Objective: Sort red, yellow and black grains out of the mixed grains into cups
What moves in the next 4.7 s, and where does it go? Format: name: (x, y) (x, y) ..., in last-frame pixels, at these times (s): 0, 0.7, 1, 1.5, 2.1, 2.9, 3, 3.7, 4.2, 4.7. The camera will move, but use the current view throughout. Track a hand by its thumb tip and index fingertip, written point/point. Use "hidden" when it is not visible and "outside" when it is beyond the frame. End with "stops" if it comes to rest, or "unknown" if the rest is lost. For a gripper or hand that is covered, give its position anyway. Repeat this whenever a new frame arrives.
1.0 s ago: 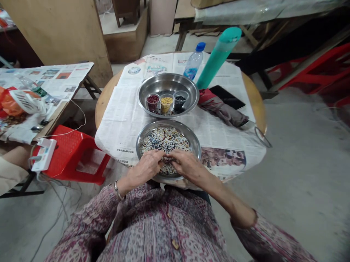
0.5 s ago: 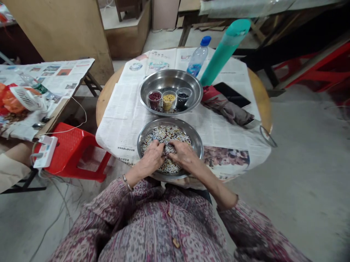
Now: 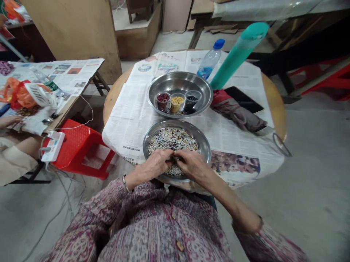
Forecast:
right hand: (179, 159)/(173, 157) (186, 157)/(181, 153) (192, 160)/(183, 152) (194, 159)/(185, 151) (194, 159)/(186, 151) (193, 158)/(186, 150) (193, 158)/(186, 150) (190, 158)/(184, 151) (190, 157)/(183, 149) (191, 157)/(186, 148)

